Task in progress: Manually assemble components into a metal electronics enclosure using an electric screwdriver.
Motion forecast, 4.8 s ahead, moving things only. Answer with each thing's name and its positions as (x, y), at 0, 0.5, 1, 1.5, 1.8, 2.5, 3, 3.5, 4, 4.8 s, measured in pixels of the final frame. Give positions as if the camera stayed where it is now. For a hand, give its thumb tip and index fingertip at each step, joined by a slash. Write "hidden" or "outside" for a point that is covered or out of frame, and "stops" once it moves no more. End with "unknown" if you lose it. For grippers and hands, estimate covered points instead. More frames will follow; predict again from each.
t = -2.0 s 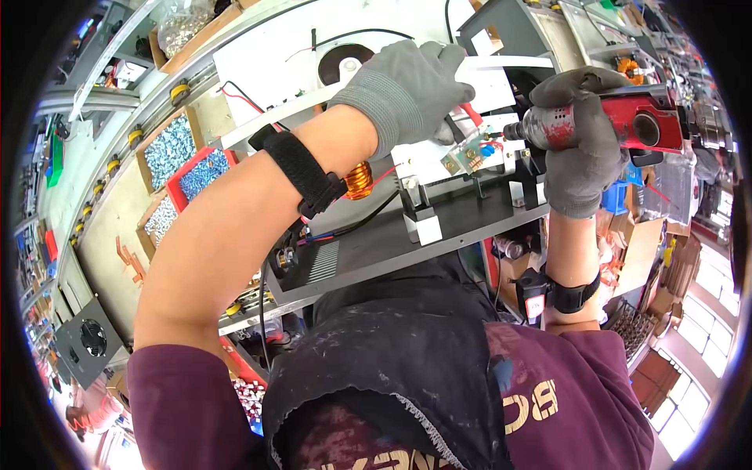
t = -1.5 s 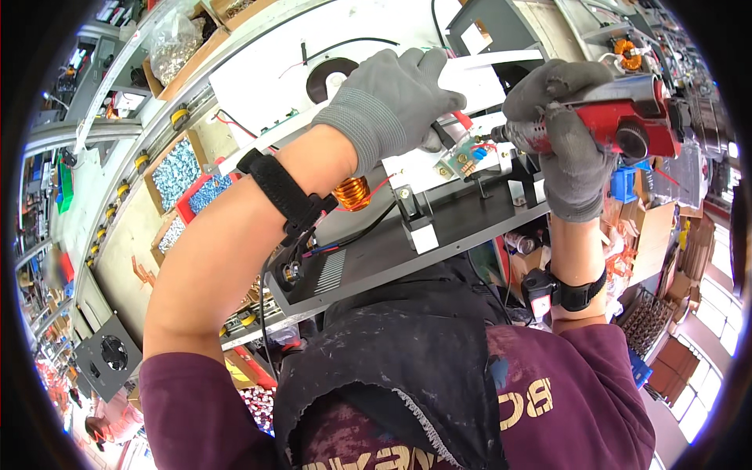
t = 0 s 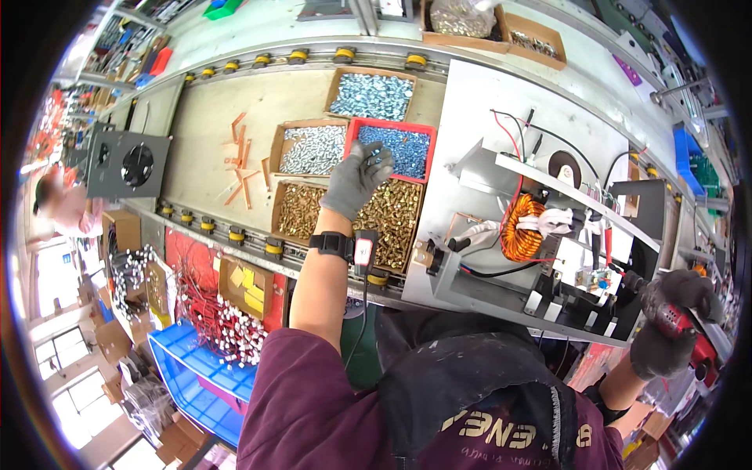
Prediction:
red pneumatic screwdriver: (681, 325) (632, 468) outside outside (187, 397) outside (681, 371) (684, 292) (673, 268) (686, 315)
small yellow insulating plate: hidden hidden hidden hidden hidden (218, 263) (595, 259) (586, 253) (590, 251) (610, 253)
small blue screws: (376, 156) (518, 333) (462, 379) (287, 335) (253, 310) hidden hidden hidden hidden (616, 251)
left hand: (359, 143)/(379, 144) (501, 328)/(509, 324) (438, 376)/(466, 375) (255, 313)/(297, 336) (229, 286)/(270, 328) (234, 271)/(234, 277) (603, 247)/(588, 236) (577, 264)/(590, 233) (581, 262)/(587, 230) (615, 234)/(611, 239)

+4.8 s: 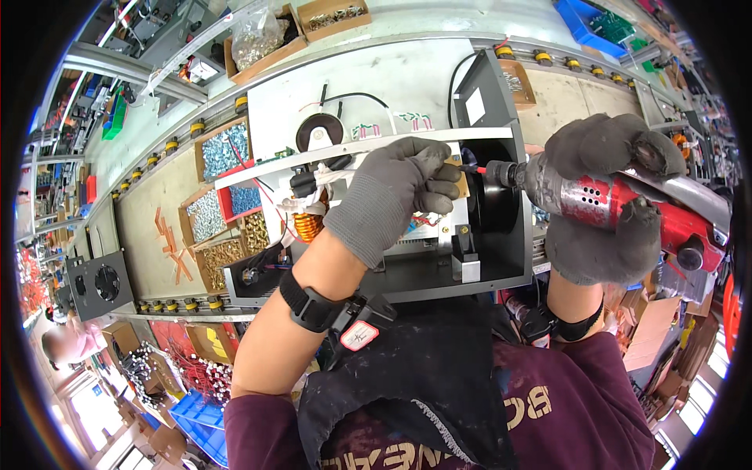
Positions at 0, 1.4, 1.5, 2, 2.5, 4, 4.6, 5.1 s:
red pneumatic screwdriver: (605, 202) (550, 200) (543, 201) (521, 246) (547, 194) (564, 195) (540, 169) (525, 180)
metal enclosure with copper coil: (382, 217) (382, 217) (382, 217) (371, 214) (380, 208) (382, 217) (368, 192) (368, 168)
left hand: (435, 149)/(447, 156) (356, 127)/(358, 124) (335, 137)/(327, 133) (324, 157)/(306, 146) (344, 145)/(316, 138) (254, 218)/(266, 191) (250, 179)/(244, 155) (245, 152)/(239, 146)
right hand: (636, 211)/(624, 133) (530, 193)/(545, 156) (521, 194)/(536, 156) (486, 236)/(518, 196) (515, 171)/(537, 146) (574, 204)/(581, 156) (556, 154)/(565, 138) (513, 188)/(553, 164)

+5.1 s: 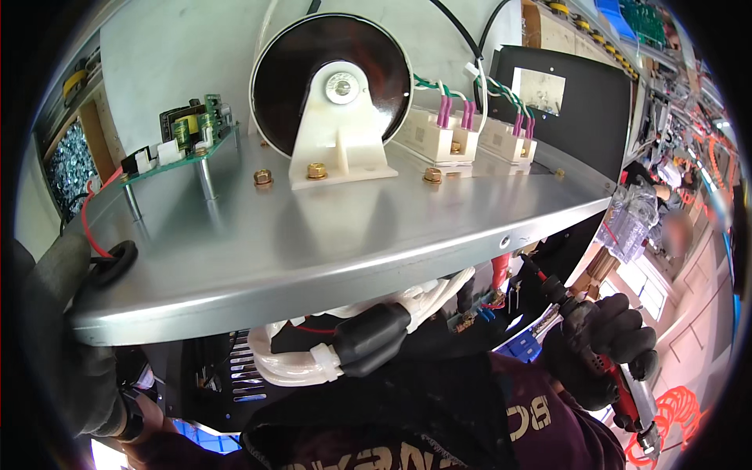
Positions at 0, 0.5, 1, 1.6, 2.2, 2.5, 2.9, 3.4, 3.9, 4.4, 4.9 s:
red pneumatic screwdriver: (599, 352) (598, 351) (622, 385) (617, 429) (626, 420) (639, 410) (636, 406) (634, 332) (631, 317) (640, 402) (645, 391)
metal enclosure with copper coil: (370, 264) (397, 249) stops
small blue screws: hidden hidden hidden (555, 321) (547, 313) (554, 287) (550, 284) (554, 282) (560, 279) (565, 275) (553, 271)
left hand: (102, 319)/(75, 247) (64, 334)/(32, 273) (534, 377)/(518, 320) (569, 319)/(554, 305) (567, 308)/(537, 303) (574, 278)/(541, 280) (576, 272)/(540, 277) (539, 257)/(520, 230) (530, 259)/(515, 247) (576, 275)/(539, 278) (574, 252)/(534, 275)
right hand: (595, 399)/(627, 371) (595, 393)/(622, 356) (630, 398)/(659, 360) (609, 434)/(637, 425) (619, 426)/(650, 412) (630, 416)/(661, 402) (630, 411)/(662, 398) (636, 328)/(658, 290) (613, 306)/(634, 295) (641, 404)/(666, 383) (650, 388)/(679, 364)

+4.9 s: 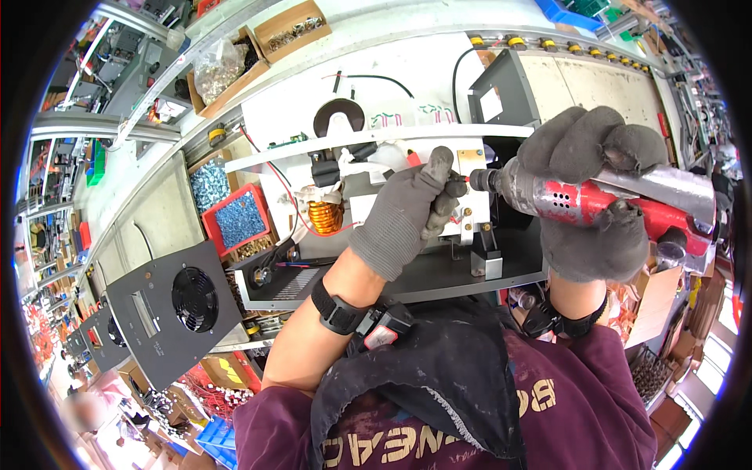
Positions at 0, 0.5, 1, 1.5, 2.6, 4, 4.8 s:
red pneumatic screwdriver: (587, 202) (533, 122) (538, 134) (565, 137) (552, 194) (573, 282) (573, 282)
metal enclosure with copper coil: (370, 202) (370, 202) (370, 202) (370, 202) (370, 202) (475, 156) (595, 132)
white pallet board: (370, 76) (370, 76) (370, 76) (370, 76) (370, 76) (466, 236) (554, 140)
left hand: (440, 148)/(455, 193) (405, 151)/(438, 206) (407, 165)/(430, 207) (410, 165)/(429, 203) (334, 220)/(350, 205) (452, 119)/(437, 97) (240, 235)/(229, 214)
right hand: (585, 190)/(581, 126) (507, 116)/(510, 85) (501, 126)/(502, 105) (545, 122)/(544, 93) (523, 170)/(530, 140) (576, 264)/(594, 255) (626, 172)/(626, 167)

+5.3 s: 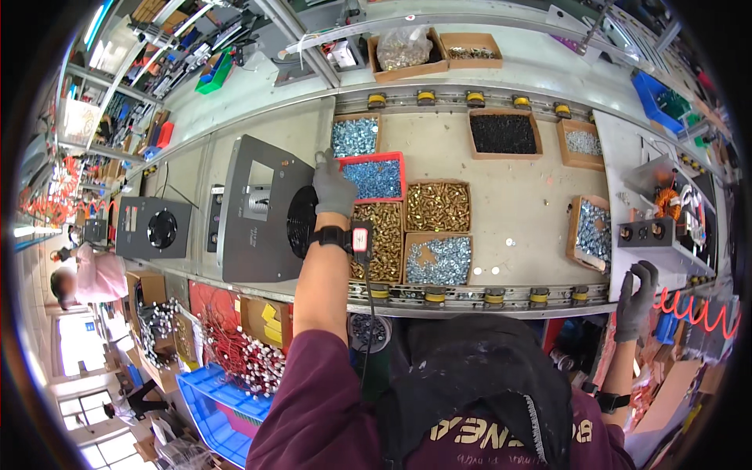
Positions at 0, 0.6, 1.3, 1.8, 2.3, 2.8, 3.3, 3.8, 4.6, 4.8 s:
red-handled brush: hidden hidden hidden hidden hidden hidden (689, 337) (673, 319) (440, 166) (424, 161)
dark metal chassis with fan: (261, 211) (261, 211) (261, 211) (261, 211) (261, 211) (261, 211) (261, 211) (261, 211) (307, 226) (293, 218)
left hand: (334, 158)/(335, 139) (394, 270)/(390, 263) (332, 228)/(320, 219) (359, 238)/(344, 230) (355, 308)/(336, 296) (408, 286)/(396, 269) (407, 291)/(395, 279) (420, 292)/(410, 277) (270, 280)/(264, 275) (260, 267)/(256, 263)
right hand: (632, 274)/(636, 268) (589, 283)/(588, 277) (616, 351)/(618, 349) (673, 354)/(672, 355) (688, 324)/(689, 327) (702, 330)/(701, 331) (694, 330)/(695, 323) (692, 392)/(690, 388) (413, 160)/(422, 126) (404, 182)/(407, 132)

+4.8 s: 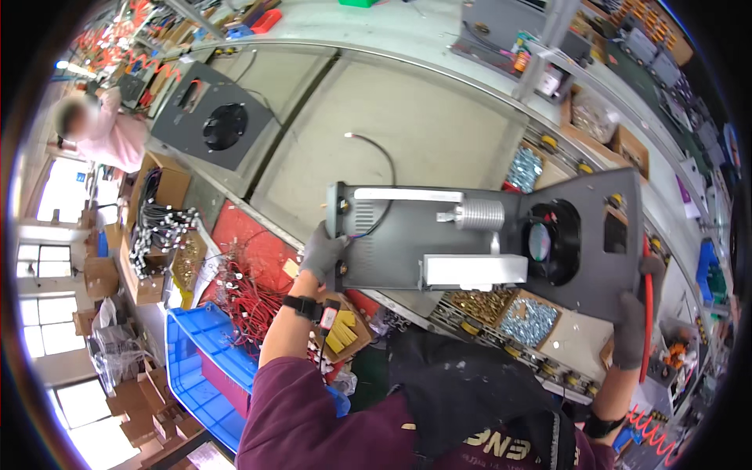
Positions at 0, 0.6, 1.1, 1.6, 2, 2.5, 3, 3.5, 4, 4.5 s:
red-handled brush: (647, 300) (521, 196) (620, 282) (667, 365) (675, 362) (668, 381) (579, 238) (574, 270) outside outside
dark metal chassis with fan: (482, 241) (394, 170) (466, 208) (573, 281) (569, 293) (566, 286) (567, 282) (570, 286) (584, 276) (584, 276)
gray-green pallet board: (394, 159) (394, 159) (420, 179) (495, 219) (498, 223) (513, 239) (528, 237) stops
left hand: (346, 236)/(337, 226) (286, 174)/(276, 163) (322, 197)/(312, 186) (431, 261)/(417, 250) (384, 218)/(367, 223) (407, 232)/(391, 232) (466, 219)/(449, 200) (457, 217)/(441, 201) (435, 204)/(435, 187) (525, 317)/(524, 293)
right hand: (627, 302)/(642, 261) (478, 219)/(515, 178) (582, 289)/(614, 265) (670, 347)/(682, 339) (675, 345)/(680, 343) (667, 361)/(681, 346) (566, 214)/(556, 212) (556, 248)/(556, 236) outside (632, 466)/(635, 466)

